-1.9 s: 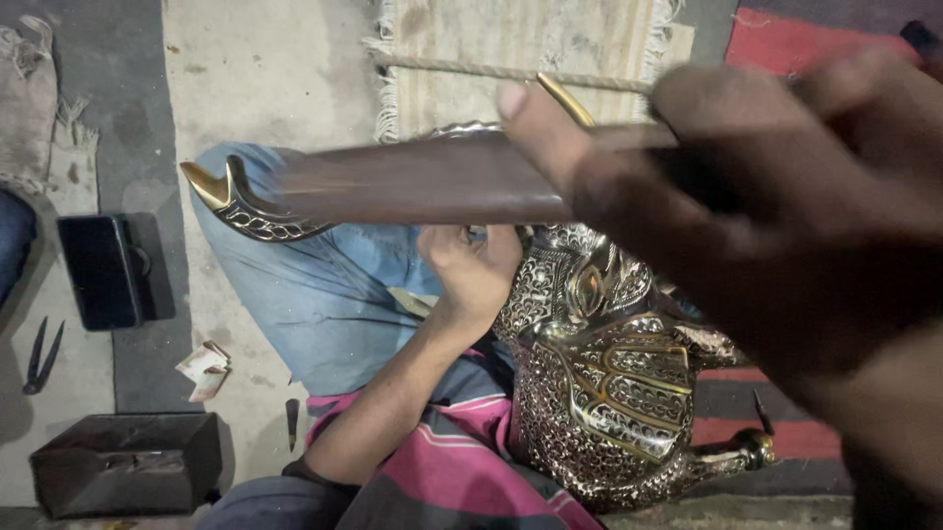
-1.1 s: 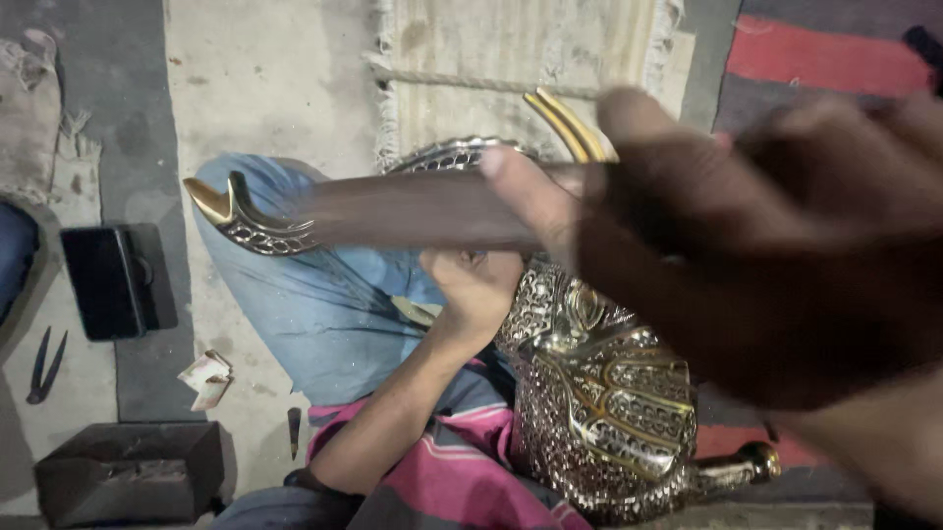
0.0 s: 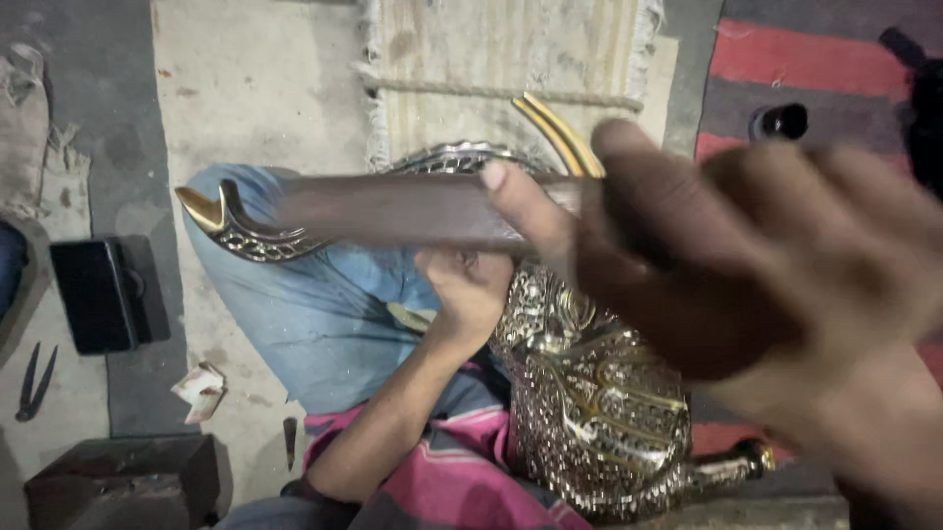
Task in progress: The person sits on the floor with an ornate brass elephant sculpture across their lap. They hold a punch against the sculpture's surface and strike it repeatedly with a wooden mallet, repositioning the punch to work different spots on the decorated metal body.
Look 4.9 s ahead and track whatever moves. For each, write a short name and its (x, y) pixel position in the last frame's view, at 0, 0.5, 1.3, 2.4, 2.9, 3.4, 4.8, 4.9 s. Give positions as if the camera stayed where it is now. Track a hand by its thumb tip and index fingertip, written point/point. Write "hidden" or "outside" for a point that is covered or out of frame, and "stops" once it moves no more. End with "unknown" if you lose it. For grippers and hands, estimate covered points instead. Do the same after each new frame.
dark wooden mallet: (486, 211) (523, 187) (519, 156) (453, 130) (536, 144) (488, 136) (451, 99) (532, 131)
small metal punch: (469, 264) (463, 234) (466, 219) (465, 226) (471, 214) (476, 215) (477, 199) (478, 198)
left hand: (481, 219)/(487, 204) (478, 213)/(477, 195) (488, 195)/(479, 173) (490, 194)/(482, 182) (491, 196)/(487, 178) (492, 196)/(493, 173) (498, 184)/(493, 174) (497, 185)/(488, 168)
right hand: (572, 195)/(483, 139) (653, 256)/(568, 152) (694, 191)/(630, 108) (660, 185)/(584, 101) (667, 174)/(573, 104) (647, 173)/(584, 130) (677, 113)/(583, 77) (689, 129)/(608, 83)

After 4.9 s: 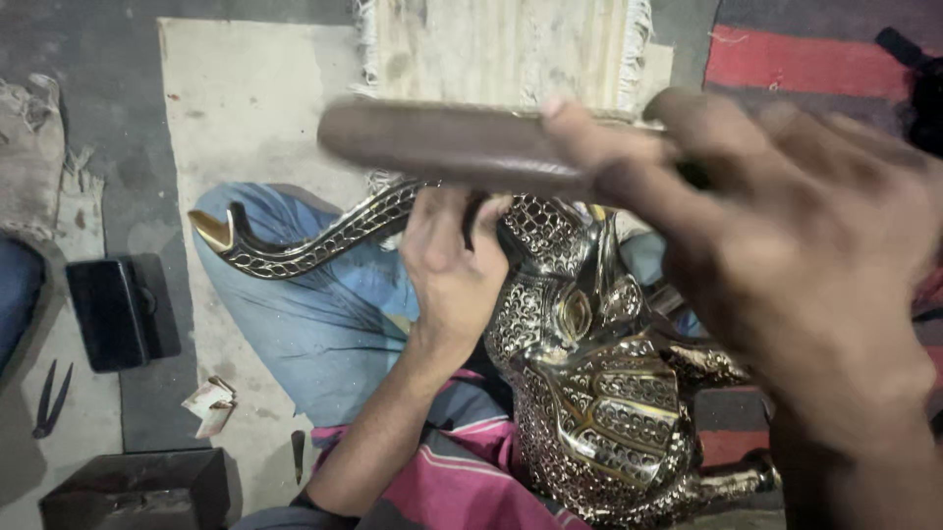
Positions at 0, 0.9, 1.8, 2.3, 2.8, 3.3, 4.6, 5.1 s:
dark wooden mallet: (516, 152) (513, 144) (468, 95) (504, 101) (526, 121) (489, 95) (471, 97) (498, 118)
small metal punch: (473, 212) (464, 211) (475, 191) (480, 178) (472, 186) (461, 174) (448, 216) (454, 205)
left hand: (491, 199)/(481, 183) (489, 181)/(472, 163) (492, 182)/(472, 152) (488, 184)/(483, 155) (491, 178)/(468, 150) (490, 163)/(462, 140) (469, 188)/(467, 165) (468, 186)/(464, 160)
right hand: (667, 145)/(585, 105) (666, 162)/(532, 79) (667, 140)/(587, 78) (669, 154)/(601, 99) (709, 125)/(597, 50) (681, 132)/(585, 61) (598, 72)/(485, 15) (616, 128)/(588, 91)

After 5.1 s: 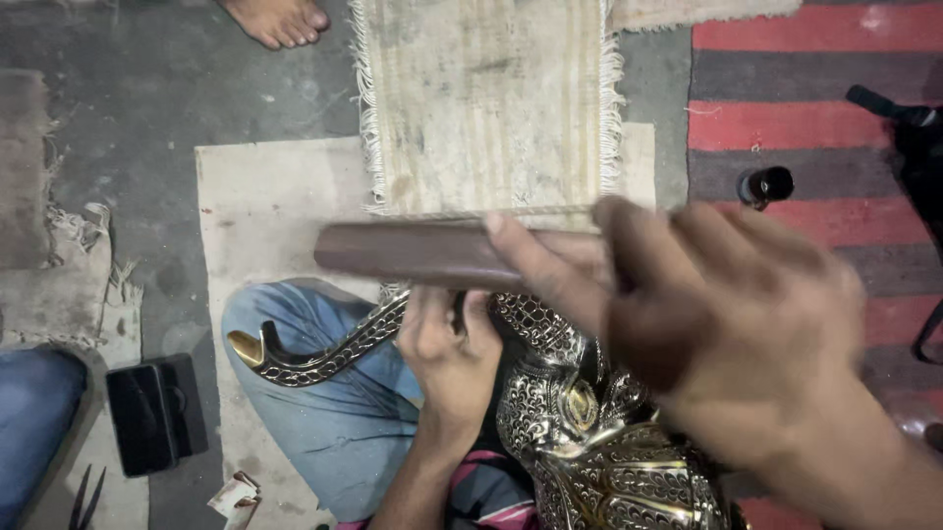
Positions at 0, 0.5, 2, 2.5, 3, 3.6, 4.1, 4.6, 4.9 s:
dark wooden mallet: (486, 258) (476, 246) (697, 260) (773, 253) (744, 275) (661, 272) (659, 280) (665, 266) hidden
small metal punch: (458, 309) (457, 306) (562, 260) (563, 258) (563, 262) (564, 268) (560, 278) (565, 258) (557, 244)
left hand: (470, 290)/(464, 268) (475, 279)/(463, 266) (537, 297)/(552, 248) (537, 291)/(554, 247) (533, 292)/(558, 251) (534, 290)/(555, 250) (532, 296)/(556, 263) (532, 286)/(557, 251) (527, 281)/(547, 230)
right hand: (589, 259)/(561, 231) (627, 274)/(557, 234) (685, 314)/(718, 293) (709, 344)/(722, 286) (705, 349)/(731, 303) (685, 331)/(711, 312) (682, 326)/(715, 278) (678, 343)/(697, 288) (704, 495)/(701, 425)

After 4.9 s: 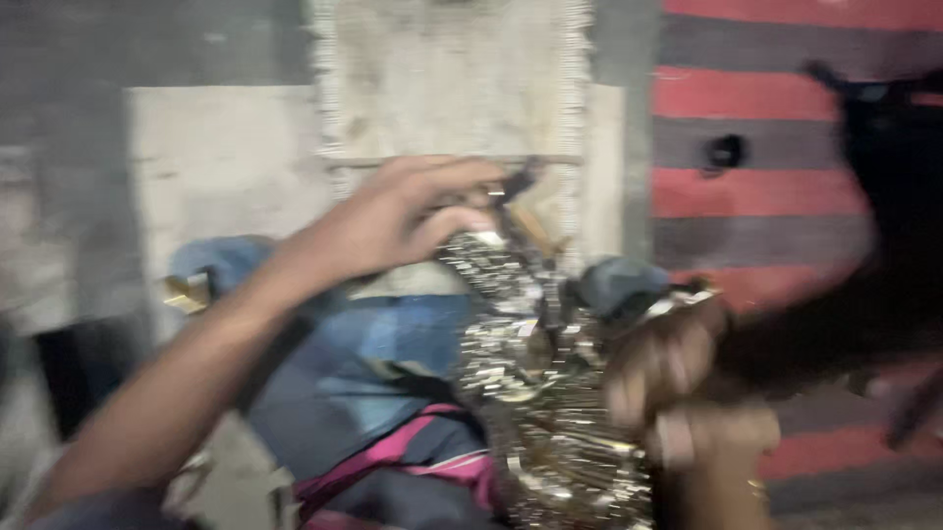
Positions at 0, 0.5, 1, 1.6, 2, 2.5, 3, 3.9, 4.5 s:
dark wooden mallet: hidden hidden hidden (661, 202) (657, 225) (673, 238) (736, 218) (662, 235) (699, 226)
small metal punch: (511, 185) (497, 190) (519, 183) (546, 214) (544, 216) (543, 216) (541, 221) (542, 225) (546, 227)
left hand: (480, 223)/(501, 171) (466, 231)/(486, 195) (488, 224)/(515, 168) (506, 239)/(545, 198) (504, 243)/(537, 198) (503, 243)/(535, 204) (506, 240)/(536, 204) (509, 239)/(541, 210) (497, 237)/(533, 213)
right hand: (638, 422)/(640, 358) outside (681, 421)/(718, 369) (626, 258)/(672, 202) (640, 279)/(688, 217) (643, 292)/(687, 212) (652, 279)/(726, 207) (649, 298)/(692, 233) (650, 288)/(700, 226)

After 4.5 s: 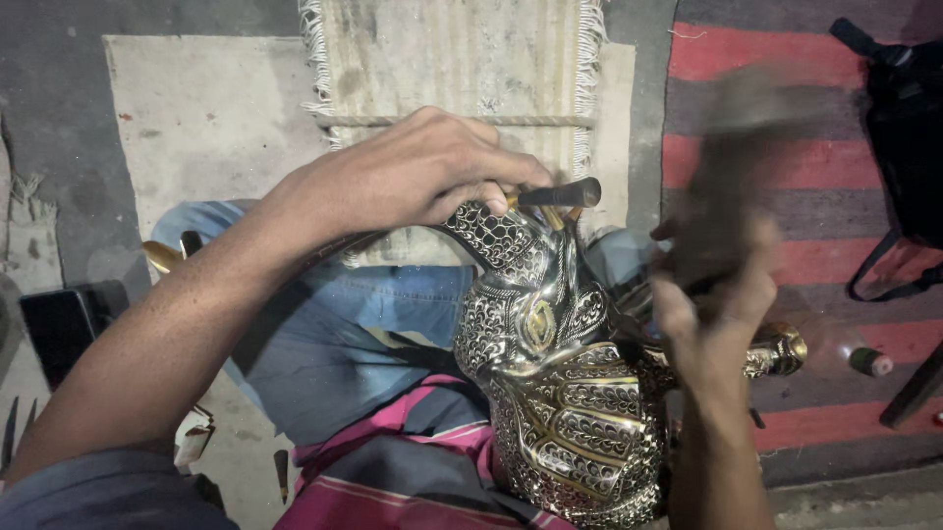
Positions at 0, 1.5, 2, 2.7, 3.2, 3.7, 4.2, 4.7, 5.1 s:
dark wooden mallet: (722, 199) (749, 172) (726, 206) (668, 224) (773, 197) (755, 202) (702, 188) (745, 196) (682, 173)
small metal punch: (558, 196) (538, 185) (541, 187) (543, 195) (546, 198) (550, 199) (547, 171) (553, 185) (511, 147)
left hand: (506, 206)/(545, 181) (500, 220)/(525, 174) (499, 221)/(528, 175) (498, 215)/(534, 183) (497, 212)/(533, 184) (499, 215)/(537, 184) (509, 204)/(527, 158) (508, 212)/(541, 178) (491, 204)/(504, 148)
right hand: (664, 263)/(723, 198) (656, 251)/(703, 217) (686, 269)/(744, 191) (687, 276)/(686, 190) (675, 265)/(764, 197) (677, 257)/(730, 185) (670, 244)/(732, 168) (697, 235)/(695, 216) (661, 250)/(720, 175)

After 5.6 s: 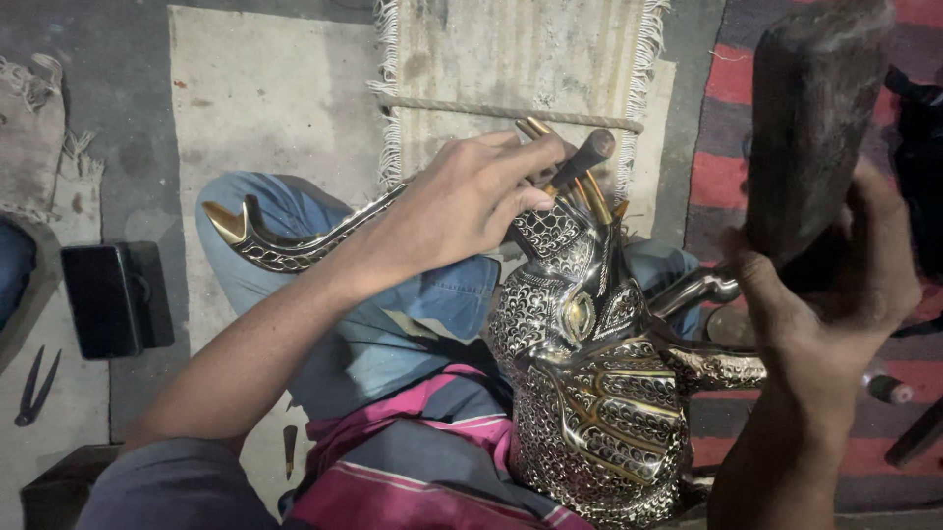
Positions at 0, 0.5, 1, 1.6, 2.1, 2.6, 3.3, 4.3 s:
dark wooden mallet: (807, 147) (831, 217) (731, 183) (728, 121) (749, 117) (692, 159) (689, 161) (882, 147)
small metal punch: (579, 162) (584, 170) (560, 156) (546, 174) (548, 180) (553, 182) (557, 186) (542, 167)
left hand: (549, 202)/(563, 149) (548, 203)/(569, 158) (543, 195)/(550, 152) (540, 210)/(537, 171) (539, 212)/(538, 174) (531, 213)/(544, 170) (523, 214)/(548, 170) (533, 205)/(534, 159)
right hand: (735, 243)/(824, 174) (784, 231)/(792, 167) (759, 247)/(781, 166) (786, 205)/(804, 134) (775, 192)/(733, 133) (772, 216)/(763, 161) (767, 197)/(775, 147) (789, 190)/(783, 131)

